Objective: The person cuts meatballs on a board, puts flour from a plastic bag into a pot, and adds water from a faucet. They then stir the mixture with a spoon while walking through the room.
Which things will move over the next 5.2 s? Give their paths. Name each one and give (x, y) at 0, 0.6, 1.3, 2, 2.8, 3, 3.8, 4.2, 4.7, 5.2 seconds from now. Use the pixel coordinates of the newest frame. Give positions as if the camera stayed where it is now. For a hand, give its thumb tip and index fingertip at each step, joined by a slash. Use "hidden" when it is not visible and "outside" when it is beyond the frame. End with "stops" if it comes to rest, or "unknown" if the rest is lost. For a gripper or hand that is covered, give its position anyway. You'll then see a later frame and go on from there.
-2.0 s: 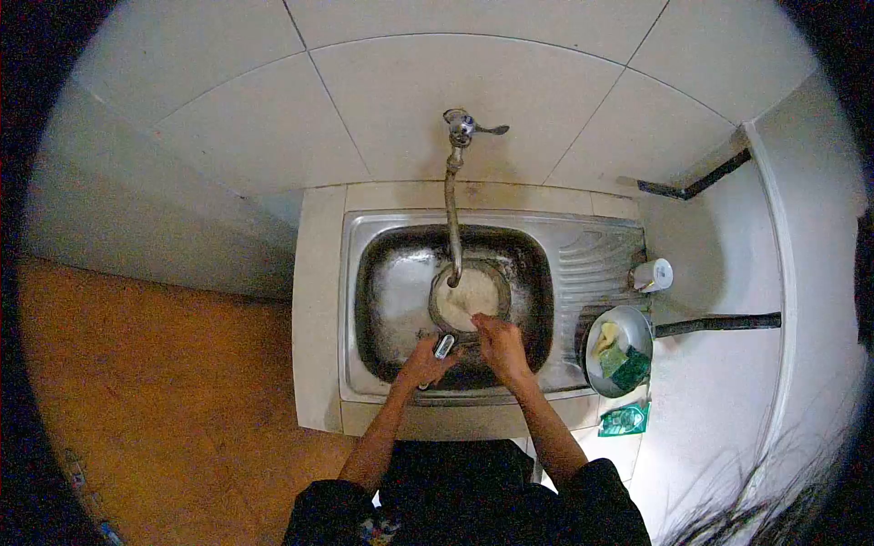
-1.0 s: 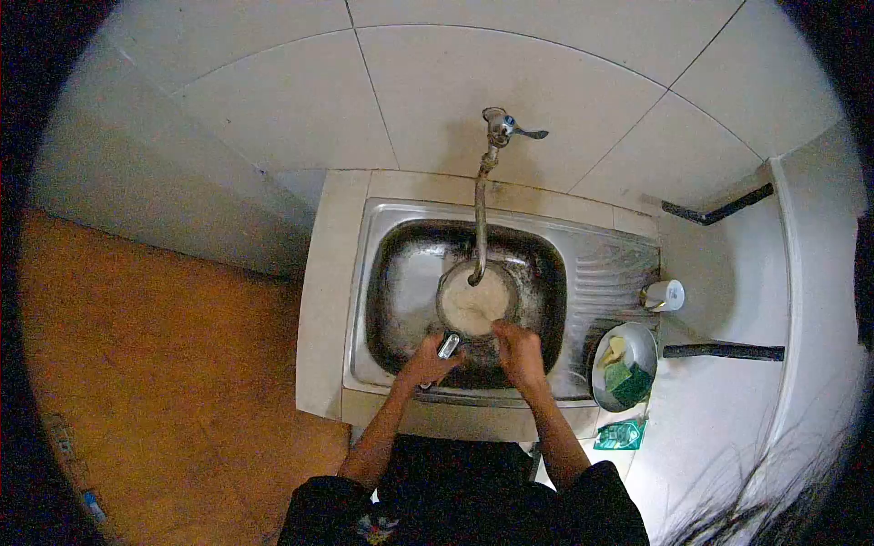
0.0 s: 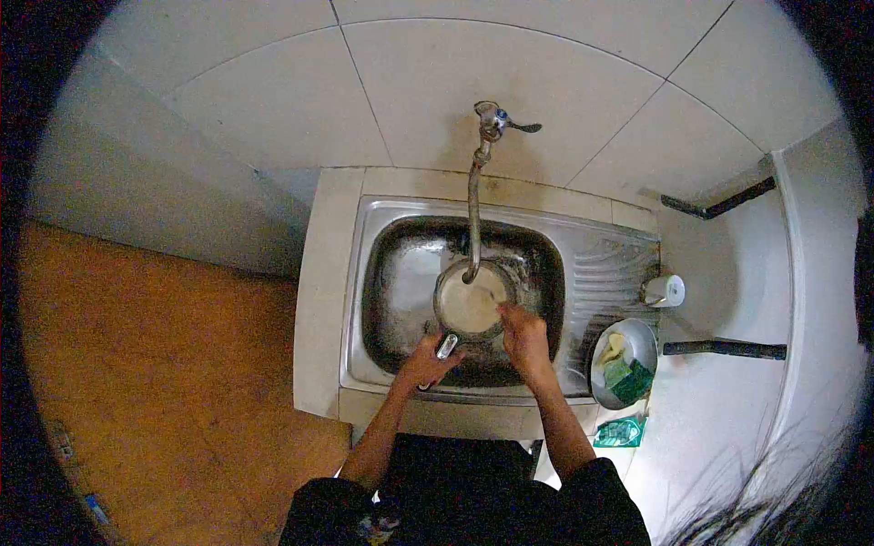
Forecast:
small gray saucepan: (474, 299) (474, 302) (473, 308) (444, 336) (410, 336) (404, 340) (392, 346) (393, 346) (394, 347) (383, 355)
metal spoon: (494, 302) (493, 289) (500, 319) (471, 335) (410, 337) (421, 346) (399, 339) (395, 357) (440, 358) (420, 366)
left hand: (463, 353)/(450, 350) (463, 358)/(451, 354) (460, 362)/(444, 361) (436, 390)/(423, 390) (409, 399)/(403, 387) (403, 403)/(396, 393) (387, 412)/(385, 401) (389, 415)/(386, 403) (390, 418)/(386, 407) (391, 423)/(384, 421)
right hand: (504, 325)/(495, 311) (509, 320)/(499, 302) (508, 324)/(506, 321) (483, 341)/(481, 338) (429, 355)/(424, 345) (431, 359)/(426, 352) (418, 361)/(411, 353) (416, 371)/(409, 364) (451, 362)/(458, 350) (527, 132)/(530, 117)

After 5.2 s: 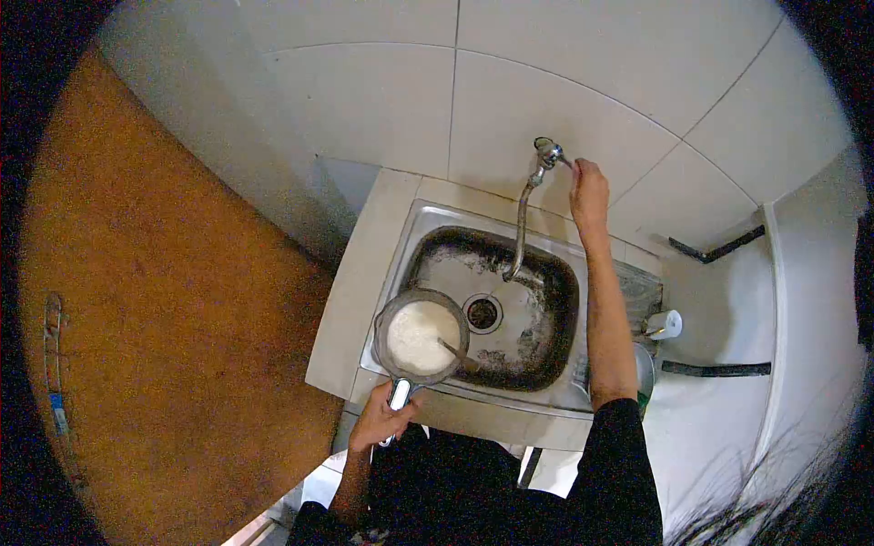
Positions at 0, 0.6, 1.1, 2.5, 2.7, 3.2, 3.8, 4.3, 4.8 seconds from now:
small gray saucepan: (422, 336) (396, 366) (390, 381) (401, 387) (402, 388) (404, 388) (388, 396) (336, 439) (293, 505)
metal spoon: (455, 351) (428, 386) (422, 400) (431, 405) (433, 407) (436, 407) (421, 413) (365, 453) (280, 504)
chrome faucet lever: (567, 162) (559, 159) (553, 155) (557, 157) (559, 157) (551, 153) (548, 161) stops
left hand: (417, 402)/(410, 399) (404, 430)/(396, 427) (398, 443)/(392, 439) (409, 448)/(400, 444) (411, 449)/(403, 445) (414, 449)/(405, 447) (403, 457)/(395, 453) (367, 494)/(362, 489) (341, 537)/(339, 536)
right hand: (572, 168)/(576, 156) (552, 166)/(557, 171) (548, 157)/(554, 160) (544, 148)/(558, 159) (547, 151)/(562, 168) (536, 147)/(549, 157) (557, 255)/(550, 264) (384, 463)/(401, 449) (284, 499)/(282, 495)

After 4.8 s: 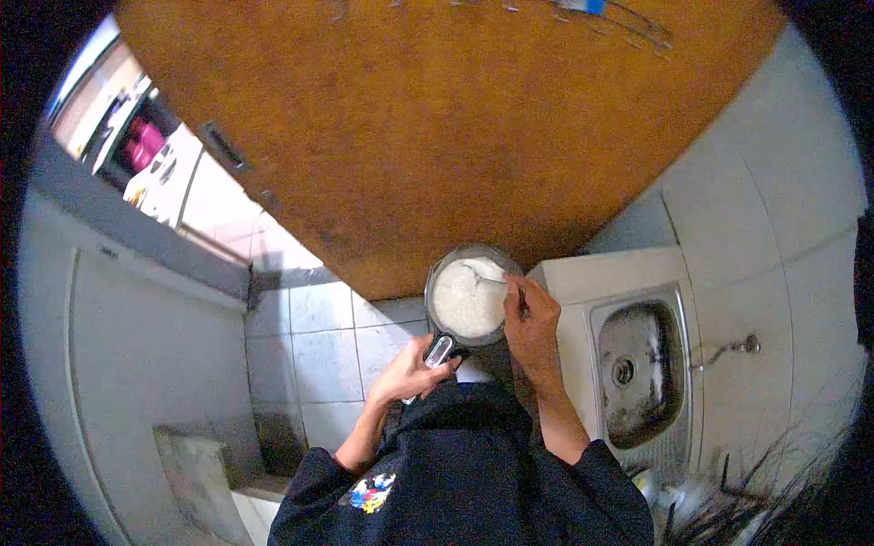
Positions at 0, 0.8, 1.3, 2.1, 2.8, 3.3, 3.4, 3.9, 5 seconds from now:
small gray saucepan: (472, 295) (403, 303) (375, 341) (268, 414) (214, 413) (168, 332) (161, 314) (146, 237) (168, 132)
metal spoon: (492, 281) (437, 283) (382, 317) (269, 418) (214, 410) (157, 315) (141, 301) (143, 219) (169, 121)
left hand: (459, 363)/(446, 359) (422, 371)/(414, 369) (417, 397)/(412, 400) (315, 448)/(320, 457) (250, 438)/(256, 447) (188, 350)/(193, 361) (180, 331)/(183, 342) (154, 253)/(155, 261) (177, 131)/(176, 138)
right hand: (515, 285)/(513, 281) (452, 277)/(446, 283) (393, 305)/(391, 312) (260, 402)/(262, 402) (207, 394)/(210, 393) (162, 306)/(157, 309) (148, 291)/(143, 293) (146, 213)/(146, 213) (171, 113)/(172, 115)

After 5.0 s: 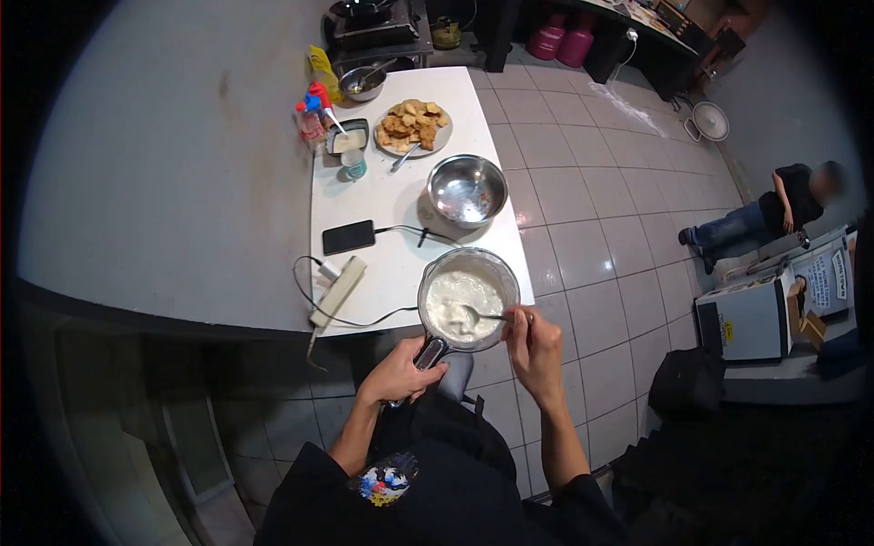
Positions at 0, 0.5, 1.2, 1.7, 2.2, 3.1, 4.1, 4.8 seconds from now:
small gray saucepan: (468, 299) (573, 220) (591, 125) (592, 64) (586, 35) (601, 8) (631, 13) (636, 13)
metal spoon: (488, 317) (610, 214) (611, 126) (604, 46) (597, 36) (609, 7) (637, 16) (640, 11)
left hand: (448, 370)/(432, 370) (572, 273)/(562, 273) (608, 157)/(600, 162) (610, 85)/(604, 88) (595, 47)/(590, 47) (605, 16)/(602, 15) (628, 15)/(625, 14) (636, 15)/(634, 15)
right hand: (513, 316)/(509, 314) (617, 217)/(615, 213) (624, 118)/(618, 124) (613, 50)/(610, 48) (604, 33)/(601, 37) (617, 9)/(614, 10) (645, 17)/(641, 18) (645, 12)/(643, 13)

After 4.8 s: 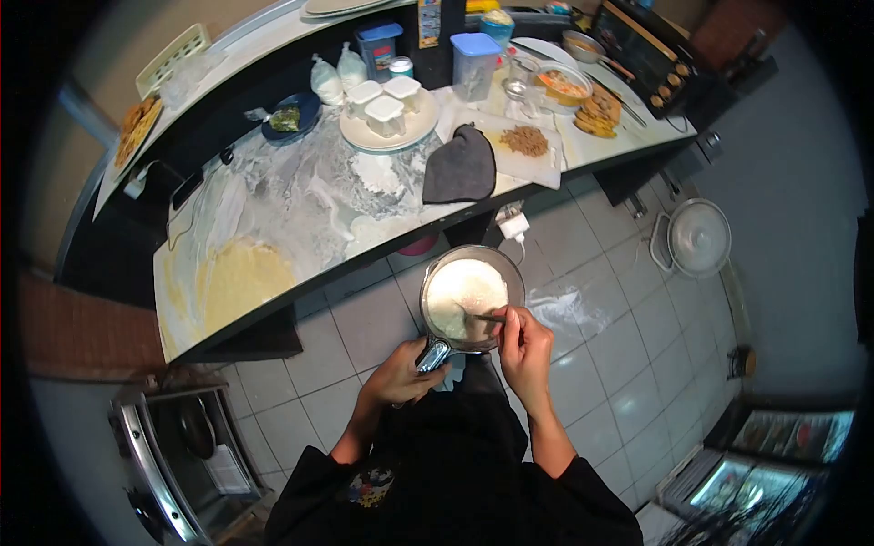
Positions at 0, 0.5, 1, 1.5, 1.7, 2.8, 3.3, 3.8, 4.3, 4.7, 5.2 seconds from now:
small gray saucepan: (472, 298) (493, 243) (475, 233) (443, 238) (433, 236) (365, 245) (341, 244) (320, 237) (311, 232) (313, 228) (315, 226)
metal spoon: (483, 317) (530, 244) (494, 247) (467, 243) (456, 254) (389, 249) (344, 249) (311, 252) (309, 242) (295, 232) (303, 230)
left hand: (453, 370)/(445, 361) (498, 320)/(489, 317) (484, 312)/(477, 302) (452, 315)/(446, 298) (444, 316)/(438, 298) (386, 317)/(379, 303) (361, 316)/(357, 303) (333, 305)/(331, 296) (321, 298)/(319, 292) (319, 291)/(315, 292) (320, 286)/(315, 290)
right hand: (511, 310)/(499, 314) (565, 236)/(552, 243) (522, 245)/(513, 245) (495, 232)/(486, 237) (486, 243)/(479, 242) (404, 226)/(402, 241) (369, 244)/(362, 245) (332, 256)/(325, 247) (325, 242)/(322, 238) (314, 237)/(311, 233) (317, 231)/(315, 228)

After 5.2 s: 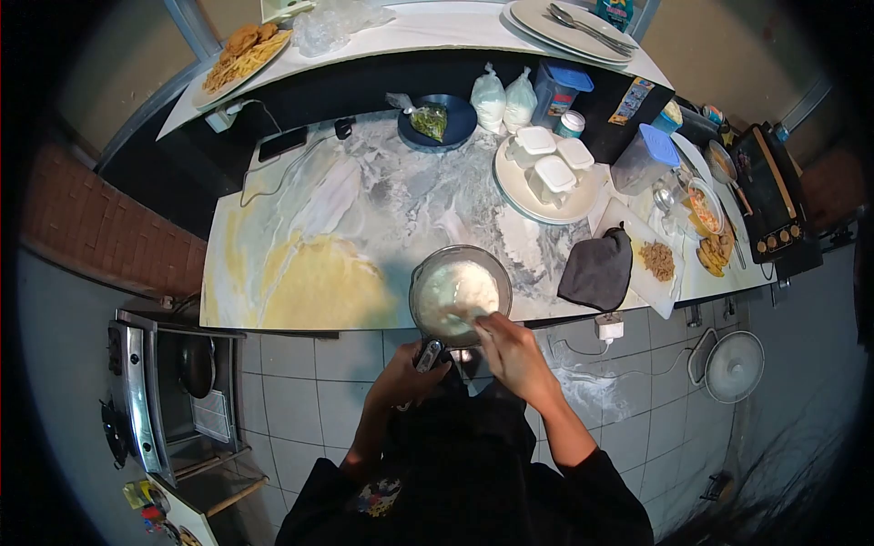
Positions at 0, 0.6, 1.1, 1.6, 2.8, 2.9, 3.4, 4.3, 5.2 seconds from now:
small gray saucepan: (460, 295) (461, 264) (461, 226) (459, 221) (464, 215) (466, 214) (471, 212) (477, 210) (480, 211)
metal spoon: (467, 318) (473, 278) (464, 234) (461, 228) (477, 196) (464, 198) (457, 200) (490, 191) (497, 231)
left hand: (449, 367)/(438, 365) (456, 321)/(448, 309) (463, 271)/(454, 271) (455, 264)/(448, 270) (450, 253)/(439, 262) (451, 252)/(441, 261) (455, 250)/(445, 258) stops
right hand: (484, 329)/(481, 323) (484, 281)/(478, 276) (483, 245)/(472, 235) (485, 239)/(475, 230) (485, 205)/(485, 206) (468, 208)/(469, 209) (465, 211)/(467, 211) (502, 200)/(502, 197) (515, 227)/(510, 231)

